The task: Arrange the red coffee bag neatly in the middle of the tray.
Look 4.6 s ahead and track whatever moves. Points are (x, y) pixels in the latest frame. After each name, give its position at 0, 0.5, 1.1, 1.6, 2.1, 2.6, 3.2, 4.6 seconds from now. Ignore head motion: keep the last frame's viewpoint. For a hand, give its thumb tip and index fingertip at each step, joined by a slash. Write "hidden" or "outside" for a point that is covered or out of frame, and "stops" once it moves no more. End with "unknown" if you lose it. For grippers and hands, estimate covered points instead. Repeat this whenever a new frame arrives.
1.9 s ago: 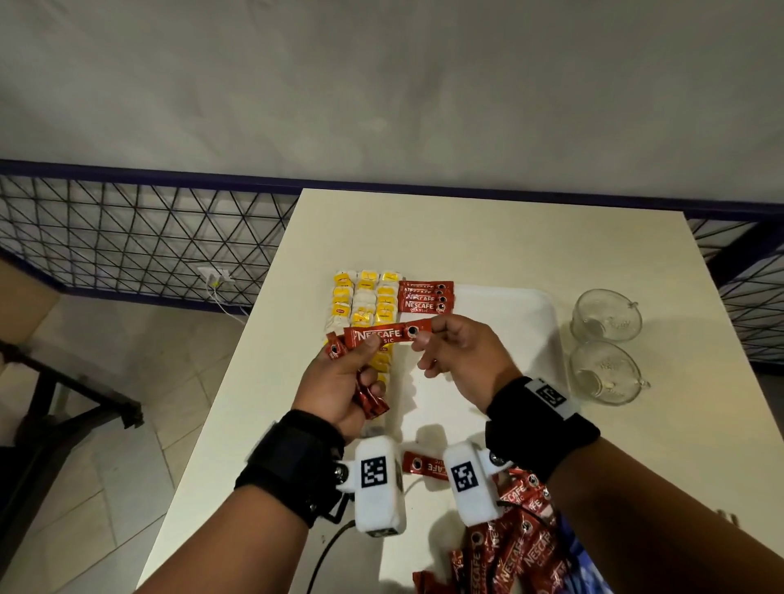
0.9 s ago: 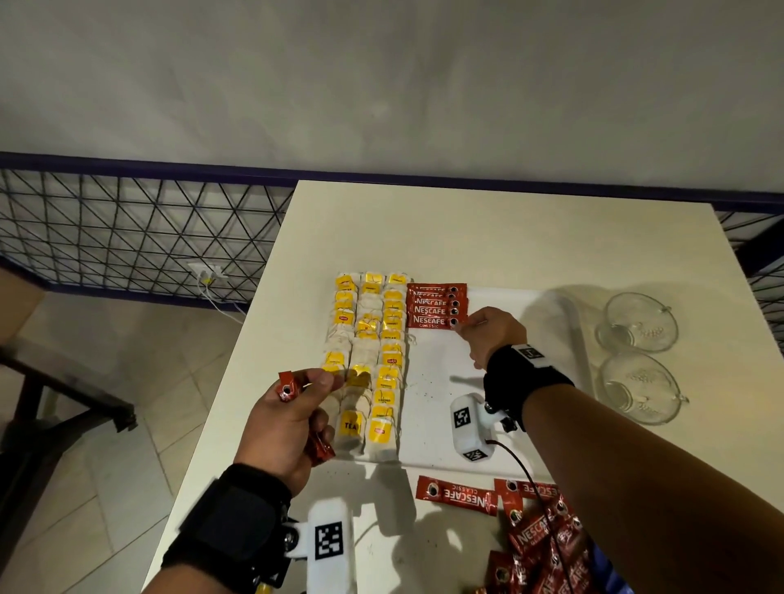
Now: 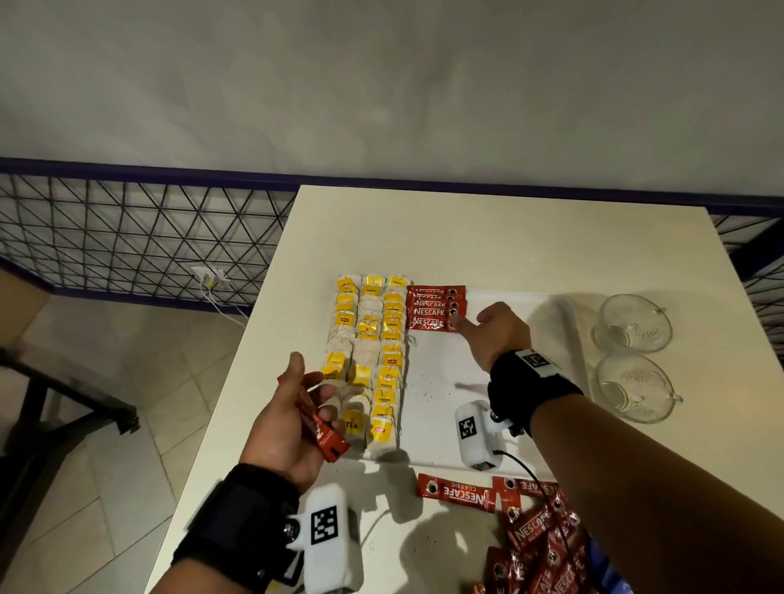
red Nescafe sachet: hidden (379, 394) (400, 377) (390, 376) (403, 372) (449, 332) (434, 332) (436, 334)
small bunch of red coffee sachets: (320, 425) (363, 405) (363, 437) (364, 417) (346, 406) (314, 401) (304, 414) (370, 406)
left hand: (302, 344)/(336, 372) (339, 366)/(361, 366) (370, 382)/(371, 390) (399, 390)/(391, 387) (368, 362)/(370, 362) (344, 371)/(350, 371) (330, 378)/(335, 381) (342, 371)/(364, 374)
right hand: (451, 312)/(475, 319) (380, 407)/(388, 397) (431, 357)/(425, 371) (404, 375)/(410, 374) (427, 370)/(432, 380) (474, 338)/(479, 337) (458, 327)/(464, 333) (386, 420)/(379, 402)

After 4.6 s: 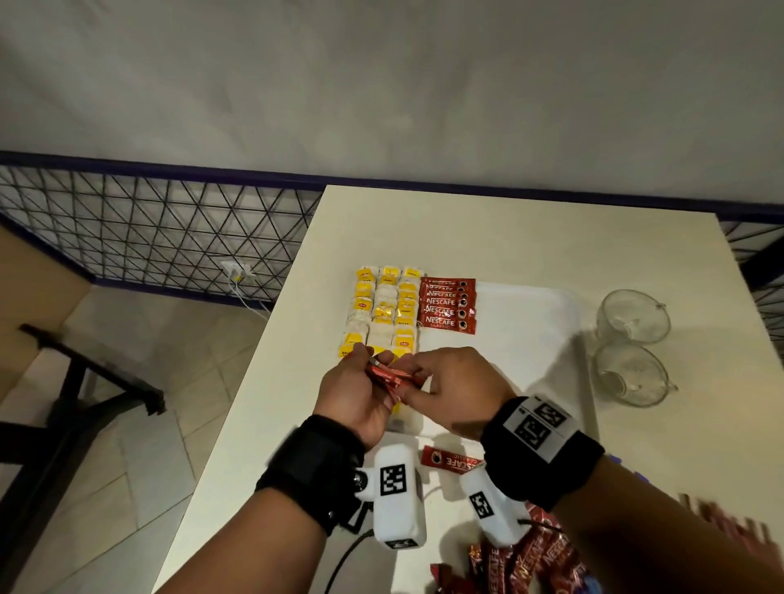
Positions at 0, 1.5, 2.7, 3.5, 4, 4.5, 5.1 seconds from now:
red Nescafe sachet: (394, 374) (444, 332) stops
red Nescafe sachet: hidden (325, 361) (322, 363) (397, 349) (416, 356) (397, 350) (405, 352)
left hand: (359, 344)/(379, 347) (351, 355)/(358, 363) (346, 352)/(355, 364) (359, 336)/(380, 337) (392, 348)/(393, 343) (403, 357)/(398, 348) (400, 350)/(402, 349)
right hand: (396, 384)/(390, 370) (469, 329)/(465, 335) (469, 321)/(474, 330) (414, 350)/(417, 353) (434, 352)/(435, 360) (429, 347)/(437, 359) (441, 349)/(440, 357)

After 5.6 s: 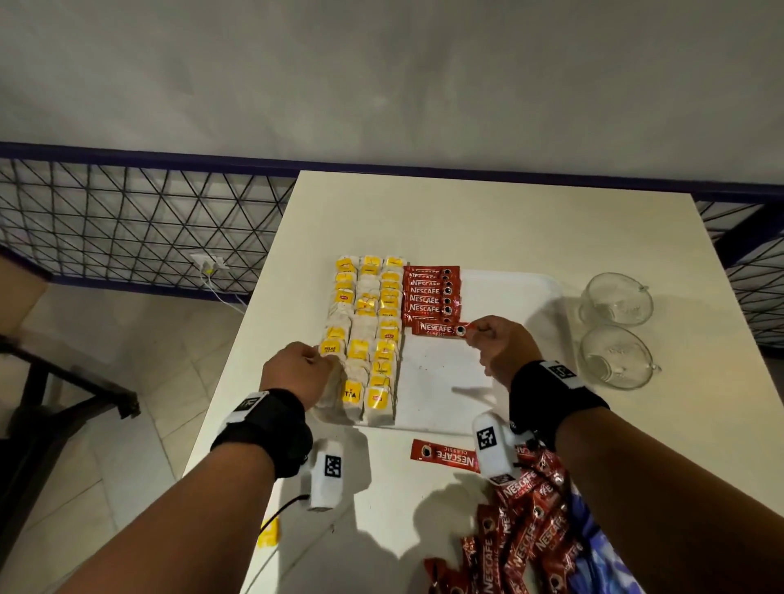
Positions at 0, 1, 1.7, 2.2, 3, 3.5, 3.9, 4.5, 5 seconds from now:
large bunch of red coffee sachets: (474, 560) (474, 560) (474, 560) (474, 560) outside outside (390, 583) (416, 489) (461, 593)
left hand: (330, 355)/(318, 355) (326, 361)/(317, 357) (335, 367)/(317, 360) (499, 472)/(487, 439) outside/(476, 537) outside/(396, 534) (387, 568)/(384, 573) (403, 501)/(394, 487) outside/(439, 518)
right hand: (467, 330)/(464, 337) (456, 323)/(459, 330) (454, 323)/(463, 329) (495, 418)/(498, 421) outside outside outside/(514, 584) (519, 564)/(509, 537) (496, 562)/(482, 556)

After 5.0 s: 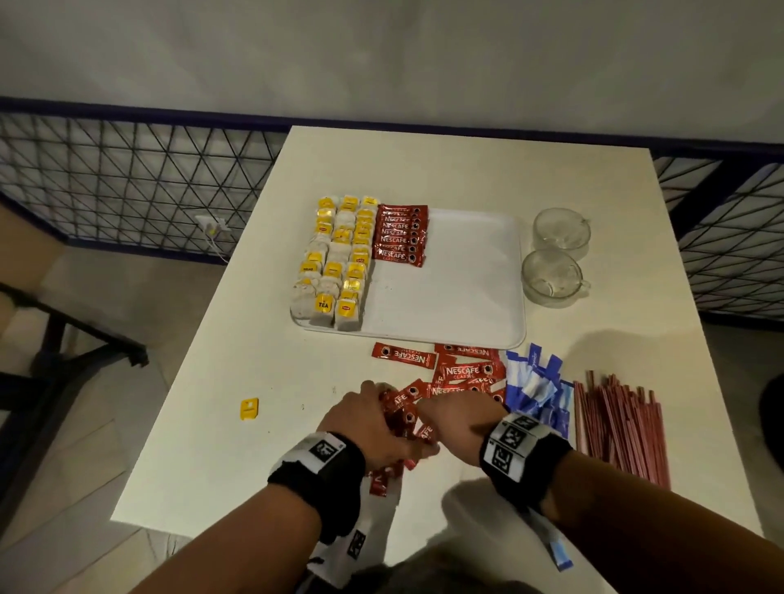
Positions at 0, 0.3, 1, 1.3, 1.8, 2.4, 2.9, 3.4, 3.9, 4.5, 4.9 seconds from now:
red Nescafe sachet: hidden hidden hidden hidden hidden (367, 259) (355, 248) (395, 258) stops
large bunch of red coffee sachets: (394, 429) (402, 400) (361, 372) (322, 353) (358, 285) (357, 298) (328, 281) (271, 304) (264, 316) stops
left hand: (440, 448)/(390, 396) (406, 423)/(380, 385) (368, 382)/(367, 381) (334, 348)/(338, 344) (387, 285)/(380, 280) (387, 289)/(380, 289) (347, 258)/(344, 257) (291, 286)/(290, 284) (283, 296)/(283, 294) (287, 298)/(287, 296) (287, 297)/(290, 296)
right hand: (432, 426)/(423, 423) (443, 411)/(430, 394) (405, 337)/(395, 325) (431, 269)/(436, 272) (375, 315)/(380, 299) (383, 275)/(381, 277) (387, 269)/(387, 273) (428, 268)/(418, 271) (423, 252)/(420, 264) (430, 261)/(425, 264) (427, 259)/(427, 265)

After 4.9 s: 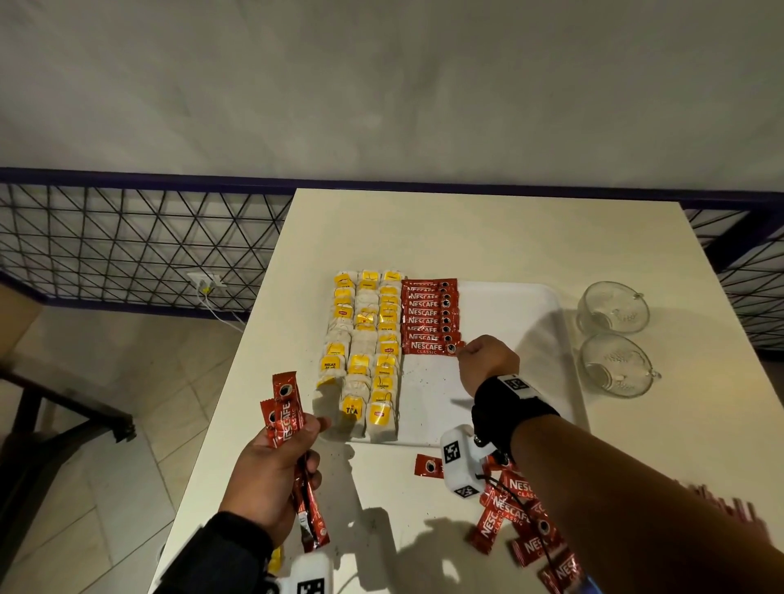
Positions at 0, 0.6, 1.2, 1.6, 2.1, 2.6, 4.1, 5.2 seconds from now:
red Nescafe sachet: hidden hidden (347, 403) (365, 403) (407, 386) (418, 373) (443, 360) (433, 354)
red Nescafe sachet: hidden hidden (357, 426) (375, 434) (386, 476) stops
large bunch of red coffee sachets: (292, 448) (288, 448) (304, 365) (285, 377) (324, 375) (344, 384) (288, 416) (268, 419)
left hand: (316, 423)/(318, 418) (313, 424)/(313, 420) (317, 341)/(327, 358) (297, 356)/(305, 366) (373, 390)/(362, 385) (386, 396)/(375, 396) (335, 416)/(328, 412) (312, 421)/(306, 423)
right hand: (464, 344)/(464, 350) (457, 344)/(463, 353) (347, 418)/(366, 419) (398, 412)/(400, 417) (434, 394)/(422, 373) (430, 365)/(429, 369) (461, 361)/(470, 366) (462, 351)/(457, 352)

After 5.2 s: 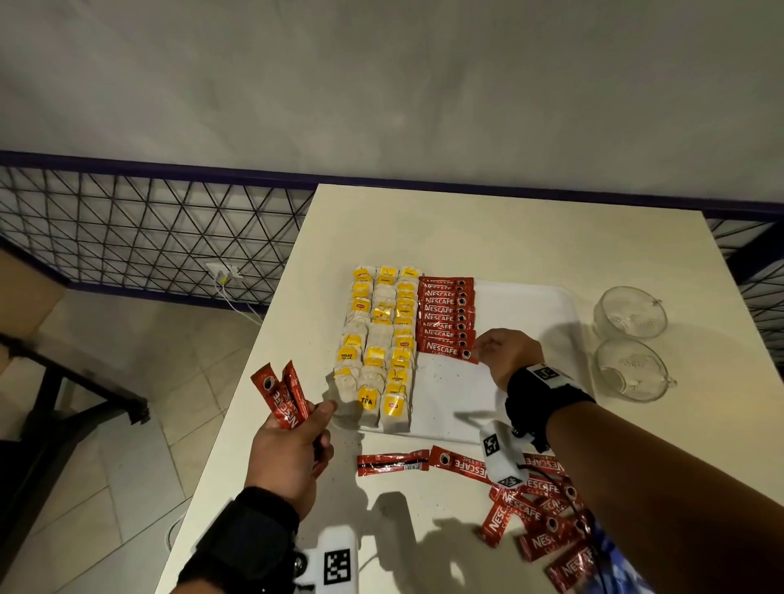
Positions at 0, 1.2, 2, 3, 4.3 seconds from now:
red Nescafe sachet: hidden hidden (396, 365) (459, 426) (445, 362)
large bunch of red coffee sachets: (288, 403) (289, 402) (379, 429) (388, 407) (306, 394)
left hand: (330, 407)/(324, 409) (332, 406)/(327, 410) (405, 423)/(393, 443) (420, 427)/(414, 424) (331, 403)/(329, 404)
right hand: (477, 348)/(471, 349) (469, 342)/(478, 340) (409, 349)/(418, 356) (498, 426)/(500, 430) (470, 362)/(475, 368)

